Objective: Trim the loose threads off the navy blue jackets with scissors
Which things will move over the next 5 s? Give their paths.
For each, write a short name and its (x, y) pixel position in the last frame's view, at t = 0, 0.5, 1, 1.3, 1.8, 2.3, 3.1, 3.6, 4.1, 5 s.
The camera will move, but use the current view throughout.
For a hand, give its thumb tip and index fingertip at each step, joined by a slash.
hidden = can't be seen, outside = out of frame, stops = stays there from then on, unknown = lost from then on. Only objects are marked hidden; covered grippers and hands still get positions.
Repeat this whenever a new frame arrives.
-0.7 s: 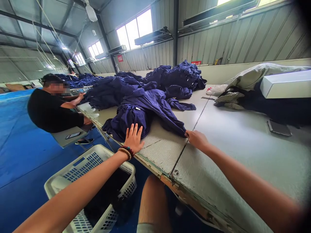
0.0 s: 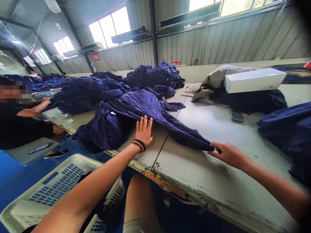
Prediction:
navy blue hooded jacket: (146, 113) (155, 127) (184, 153) (183, 149) (199, 153) (196, 156) (209, 153) (207, 147) (207, 146) (218, 148)
small black thread scissors: (217, 150) (227, 141) (240, 131) hidden hidden hidden hidden hidden hidden hidden
left hand: (152, 136)/(151, 119) (176, 159)/(183, 149) (200, 149)/(204, 139) (182, 137)/(176, 125) (217, 206)/(207, 169) (183, 135)/(180, 125) (195, 136)/(189, 125) (192, 128)/(188, 119) (187, 129)/(186, 120) (180, 162)/(181, 157)

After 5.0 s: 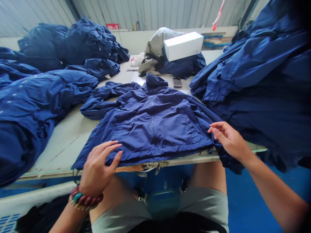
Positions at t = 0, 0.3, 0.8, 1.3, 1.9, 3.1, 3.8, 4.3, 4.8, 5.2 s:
navy blue hooded jacket: (153, 125) (153, 125) (154, 119) (154, 118) stops
small black thread scissors: hidden hidden (214, 135) (211, 135) (215, 133) (207, 138) stops
left hand: (122, 154)/(124, 147) (185, 140)/(187, 138) (193, 132)/(194, 134) (195, 135)/(195, 136) stops
right hand: (212, 129)/(209, 127) (204, 133)/(203, 131) (203, 135)/(201, 131) (202, 136)/(201, 132) (208, 132)/(205, 128) (199, 138)/(197, 135) (200, 137)/(202, 136) (200, 137)/(200, 136) stops

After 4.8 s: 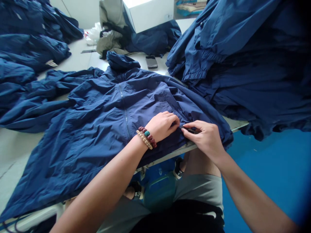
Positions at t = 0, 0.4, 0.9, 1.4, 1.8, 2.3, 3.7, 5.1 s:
navy blue hooded jacket: (125, 115) (125, 115) (125, 115) (126, 115) (125, 115) (125, 117) (128, 123) (128, 123)
small black thread scissors: (191, 130) (191, 130) (191, 132) (191, 132) (192, 132) (192, 130) (198, 151) (191, 130)
left hand: (179, 125)/(178, 126) (179, 126)/(178, 126) (179, 126)/(178, 127) (179, 126)/(178, 127) (179, 125)/(177, 126) (177, 123)/(177, 124) (156, 189)/(161, 179) unknown
right hand: (184, 129)/(183, 127) (184, 129)/(182, 127) (184, 129)/(182, 129) (185, 130)/(182, 129) (185, 129)/(183, 129) (185, 128)/(184, 127) (187, 152)/(186, 142) (183, 132)/(181, 129)

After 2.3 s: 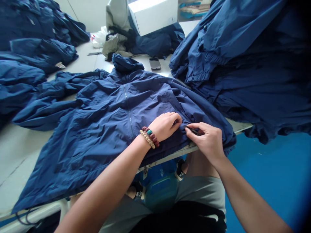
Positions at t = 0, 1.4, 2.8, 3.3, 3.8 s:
navy blue hooded jacket: (129, 116) (132, 123) stops
small black thread scissors: (195, 131) (201, 152) (194, 131) (194, 131) (202, 126)
left hand: (180, 124)/(180, 125) (158, 187)/(164, 178) unknown
right hand: (188, 129)/(187, 128) (190, 152)/(189, 143) (186, 132)/(184, 130) (186, 132)/(184, 131) (192, 126)/(190, 124)

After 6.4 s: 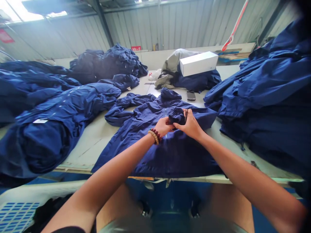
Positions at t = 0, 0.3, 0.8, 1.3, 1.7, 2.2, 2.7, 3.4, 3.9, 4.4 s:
small black thread scissors: (186, 115) (189, 116) (192, 121) (185, 127) (185, 125) (188, 126) (188, 123) (184, 126) (189, 122) (194, 118)
left hand: (179, 127)/(176, 123) (171, 118)/(171, 120) unknown
right hand: (174, 125)/(181, 114) (181, 122)/(186, 114) (180, 123)/(189, 121) (179, 118)/(187, 121) (179, 117)/(186, 121) (178, 119)/(189, 121) (176, 125)/(187, 122) (175, 128)/(178, 123) (194, 109)/(191, 116) (187, 110)/(185, 111)

